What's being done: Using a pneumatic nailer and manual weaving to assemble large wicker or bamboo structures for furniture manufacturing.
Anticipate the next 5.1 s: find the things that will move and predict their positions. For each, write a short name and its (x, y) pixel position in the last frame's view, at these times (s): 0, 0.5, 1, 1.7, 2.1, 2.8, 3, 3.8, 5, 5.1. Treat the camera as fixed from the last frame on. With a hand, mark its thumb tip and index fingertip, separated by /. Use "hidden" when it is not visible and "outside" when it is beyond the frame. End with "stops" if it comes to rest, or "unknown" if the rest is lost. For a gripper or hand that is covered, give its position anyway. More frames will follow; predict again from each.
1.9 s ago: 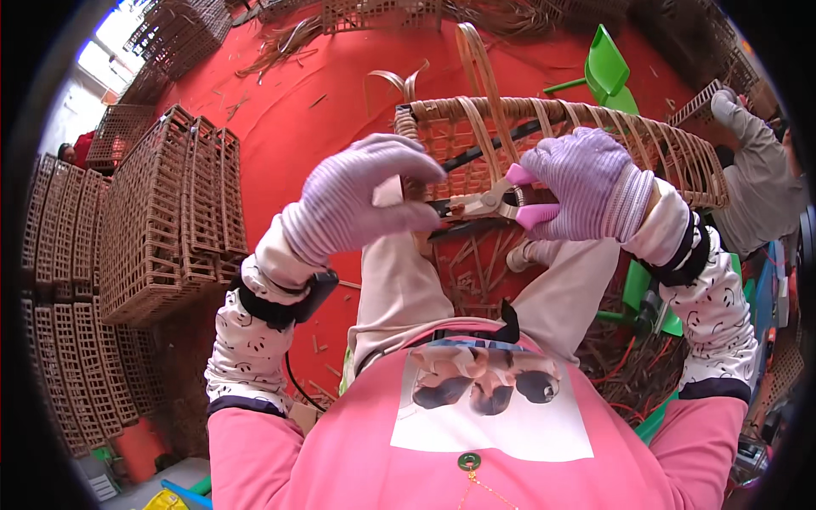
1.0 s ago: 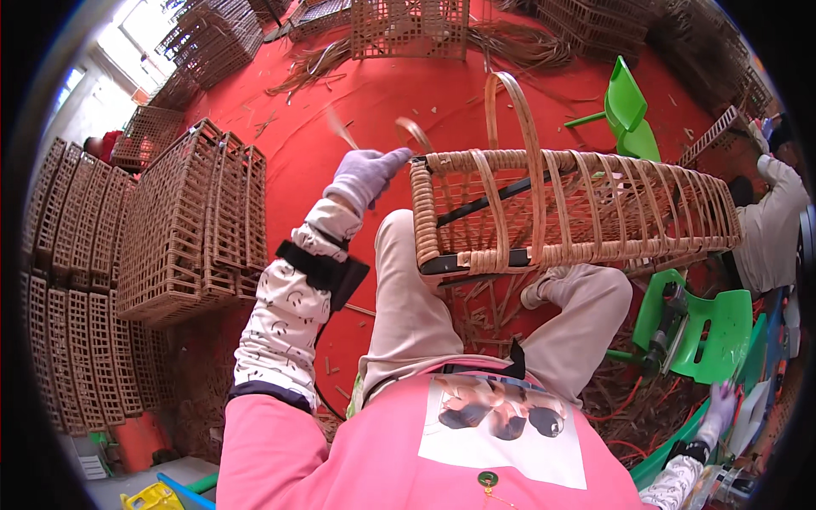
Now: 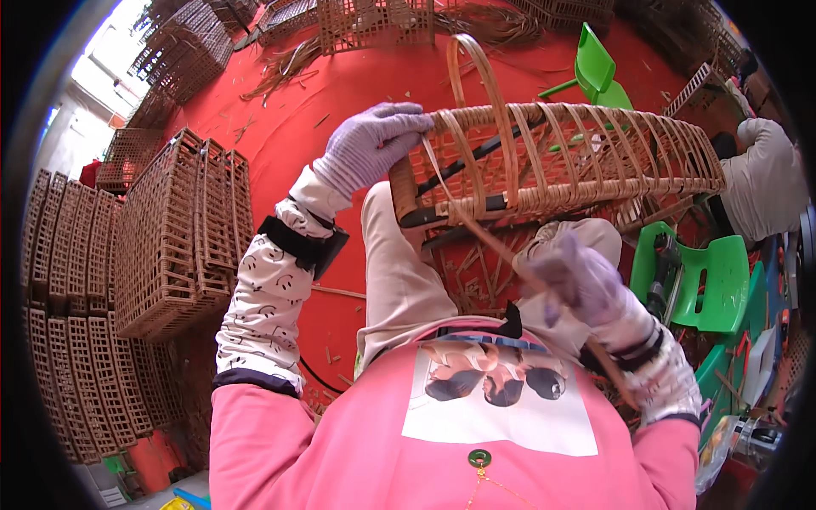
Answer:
woven wicker furniture frame: (555, 162) (543, 160) (538, 158) (542, 159) (537, 155) stops
tan wicker strip: (491, 242) (500, 211) (475, 208) (451, 204) (450, 224) (426, 246) (421, 246) (405, 234) (439, 151) (440, 151)
left hand: (415, 140)/(427, 122) (415, 137)/(426, 114) (415, 136)/(420, 108) (433, 169)/(438, 149) (450, 200)/(452, 176) (436, 323)/(437, 309) (437, 321)/(440, 309) (430, 293)/(428, 279) (434, 237)/(440, 209) (431, 235)/(436, 210)
right hand: (554, 277)/(539, 260) (512, 319)/(509, 305) (492, 309)/(495, 287) (453, 266)/(448, 249) (448, 252)/(447, 234) (450, 197)/(458, 169) (445, 190)/(444, 155) (462, 172)/(456, 160) (454, 229)/(442, 191) (452, 229)/(442, 192)

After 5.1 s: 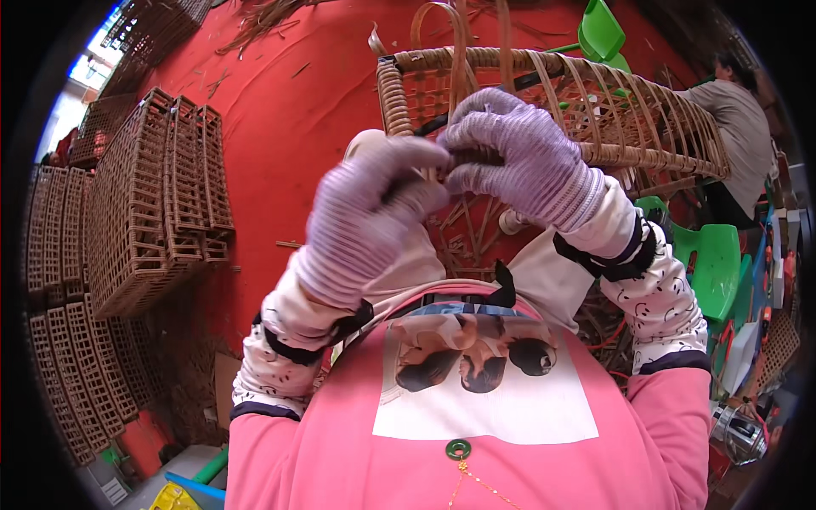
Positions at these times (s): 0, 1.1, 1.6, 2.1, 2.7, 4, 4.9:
woven wicker furniture frame: (555, 112) (542, 115) (539, 117) (552, 120) (542, 109) (589, 112) (571, 119)
gray pneumatic nail gun: (656, 253) (656, 253) (656, 253) (656, 253) (656, 253) (656, 253) (673, 237)
tan wicker strip: (459, 83) (435, 89) (436, 77) (445, 82) (433, 77) (426, 57) (473, 93)
left hand: (433, 186)/(441, 156) (431, 224)/(435, 218) (420, 134)/(426, 126) (427, 183)/(427, 160) (429, 180)/(430, 149) (434, 166)/(439, 142) (483, 193)/(510, 163)
right hand: (455, 181)/(446, 137) (445, 190)/(440, 149) (433, 184)/(449, 156) (445, 189)/(445, 152) (433, 186)/(449, 147) (621, 127)/(668, 122) (661, 250)/(662, 250)

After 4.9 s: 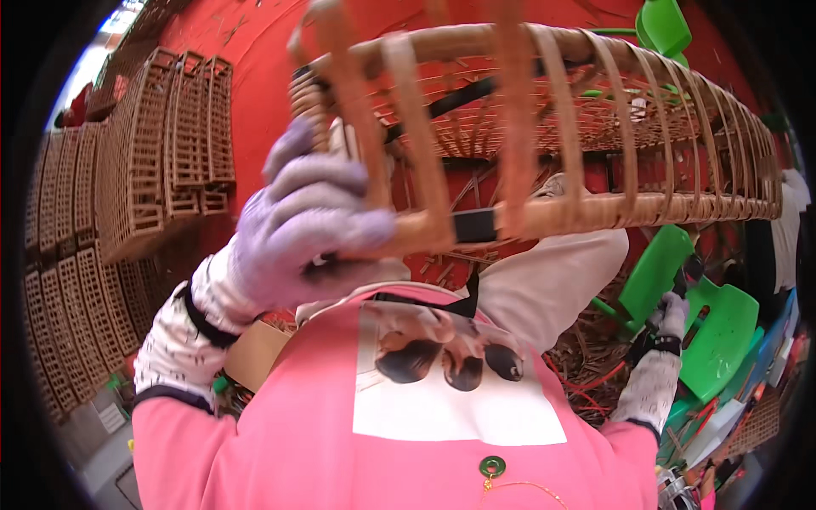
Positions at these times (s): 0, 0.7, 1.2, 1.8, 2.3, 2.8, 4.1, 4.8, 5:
woven wicker furniture frame: (535, 140) (540, 115) (532, 104) (545, 108) (531, 122) (468, 152) (542, 163) (521, 131) (516, 131)
pink-handled pruning shears: (632, 461) (632, 461) (632, 461) (632, 461) hidden hidden (678, 439) (394, 284) (397, 280)
gray pneumatic nail gun: (682, 287) (607, 460) (488, 439) (475, 452) (666, 378) (675, 318) (652, 311) stops
tan wicker strip: (357, 108) (404, 91) (412, 96) (425, 95) (377, 93) (289, 140) (325, 113) stops
left hand: (365, 246)/(382, 224) (412, 229)/(423, 206) (419, 232)/(433, 213) (428, 236)/(435, 215) (382, 277)/(401, 215) (289, 284)/(308, 247) (352, 273)/(351, 220) (342, 231)/(369, 209) (339, 230)/(368, 211)
right hand: (666, 292)/(668, 292) (525, 502)/(585, 423) (489, 450)/(536, 352) (547, 469)/(591, 366) (612, 428)/(635, 396) (652, 322)/(662, 323) (664, 429)/(680, 421) (499, 293)/(483, 216) (490, 290)/(479, 221)

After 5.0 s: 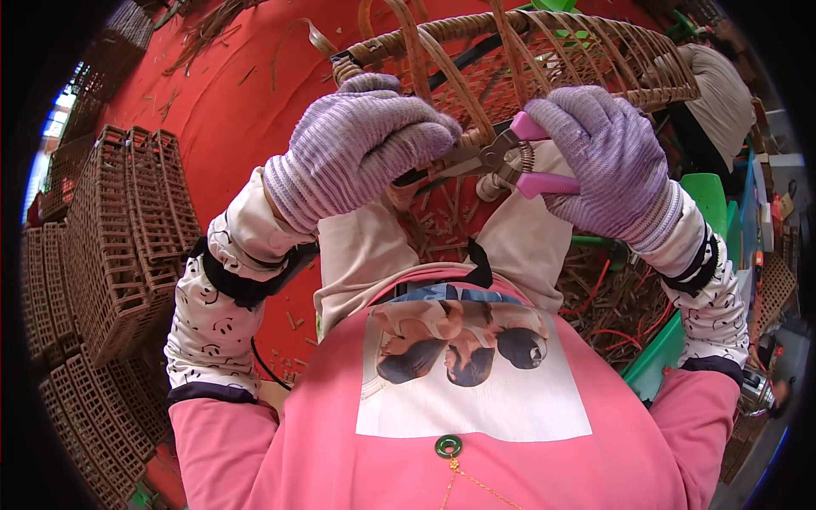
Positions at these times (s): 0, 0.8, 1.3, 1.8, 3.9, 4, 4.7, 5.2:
woven wicker furniture frame: (513, 76) (525, 83) (527, 87) (529, 76) (509, 73) stops
pink-handled pruning shears: (497, 157) hidden hidden hidden (677, 339) (677, 339) (657, 336) (539, 293)
tan wicker strip: (316, 36) (316, 36) (316, 36) (316, 36) (321, 164) (319, 168) hidden hidden
left hand: (437, 137)/(444, 132) (443, 211)/(447, 140) (453, 185)/(446, 140) (429, 145)/(434, 121) (400, 305)/(406, 297) (395, 302)/(399, 292) (437, 246)/(433, 242) (460, 227)/(464, 232)
right hand: (541, 178)/(531, 112) (668, 205)/(683, 182) (681, 335)/(690, 339) (463, 196)/(440, 176) (691, 295)/(702, 301) (688, 310)/(697, 318) (694, 414)/(700, 418) (650, 422)/(652, 423)

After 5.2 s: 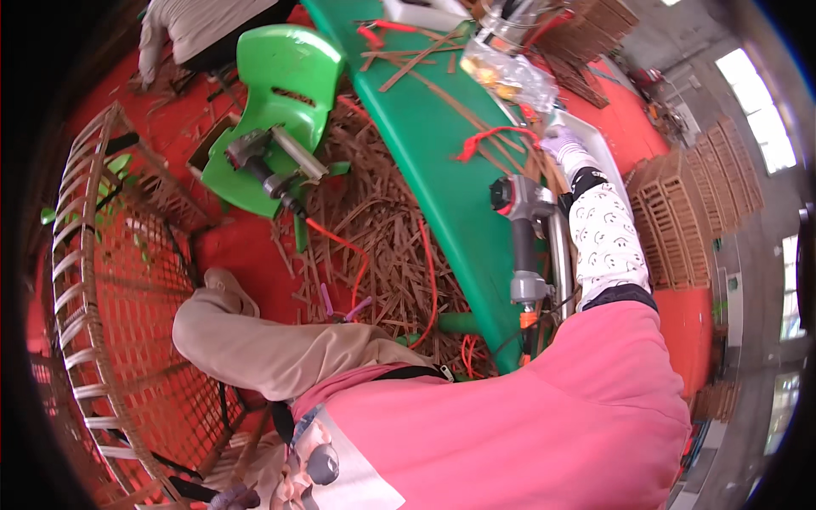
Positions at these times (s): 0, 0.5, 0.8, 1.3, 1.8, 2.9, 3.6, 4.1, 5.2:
woven wicker furniture frame: (127, 312) (127, 312) (127, 312) (127, 312) (127, 312) (114, 316) (120, 310) (129, 294) (128, 314)
metal weaving awl with red cord: (525, 133) (405, 51) (205, 460) outside (214, 476) (196, 471) (181, 457) (195, 463) (204, 481)
left hand: (233, 504)/(238, 491) (200, 509)/(213, 500) outside/(240, 507) outside/(237, 505) outside outside outside outside outside
right hand: (542, 144)/(545, 138) (459, 6)/(434, 10) (134, 374)/(132, 397) (277, 504)/(257, 477) (256, 456)/(208, 491) (193, 478)/(188, 503) (163, 458)/(164, 476) (181, 464)/(181, 474) (200, 481)/(184, 490)

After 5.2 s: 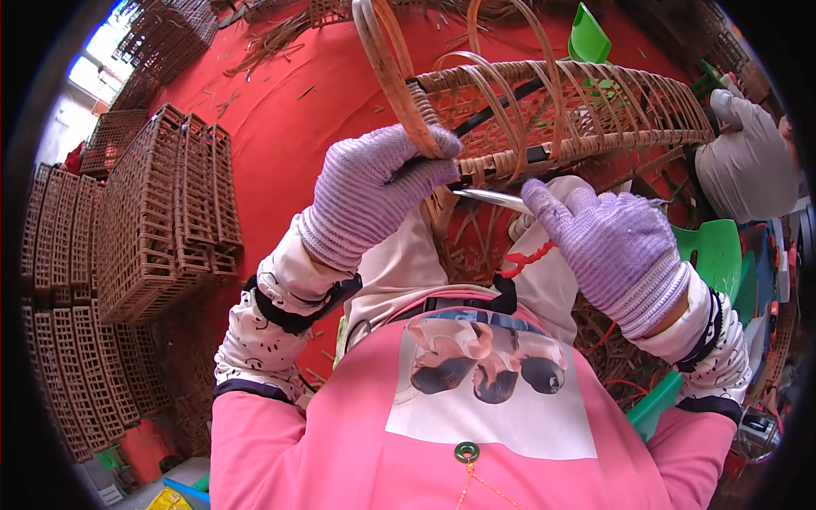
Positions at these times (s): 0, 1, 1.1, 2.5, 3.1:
woven wicker furniture frame: (555, 121) (550, 113) (549, 113) (534, 91) (532, 86)
metal weaving awl with red cord: (504, 200) (504, 207) (499, 202) (470, 155) (471, 125)
tan wicker strip: (393, 83) (423, 86) (416, 81) (406, 37) (424, 46)
left hand: (441, 173)/(448, 143) (442, 149)/(449, 127) (439, 145)/(445, 122) (414, 91)/(425, 76) (423, 93)/(434, 83)
right hand: (569, 224)/(543, 187) (537, 253)/(515, 235) (529, 249)/(509, 231) (482, 199)/(471, 172) (539, 158)/(474, 119)

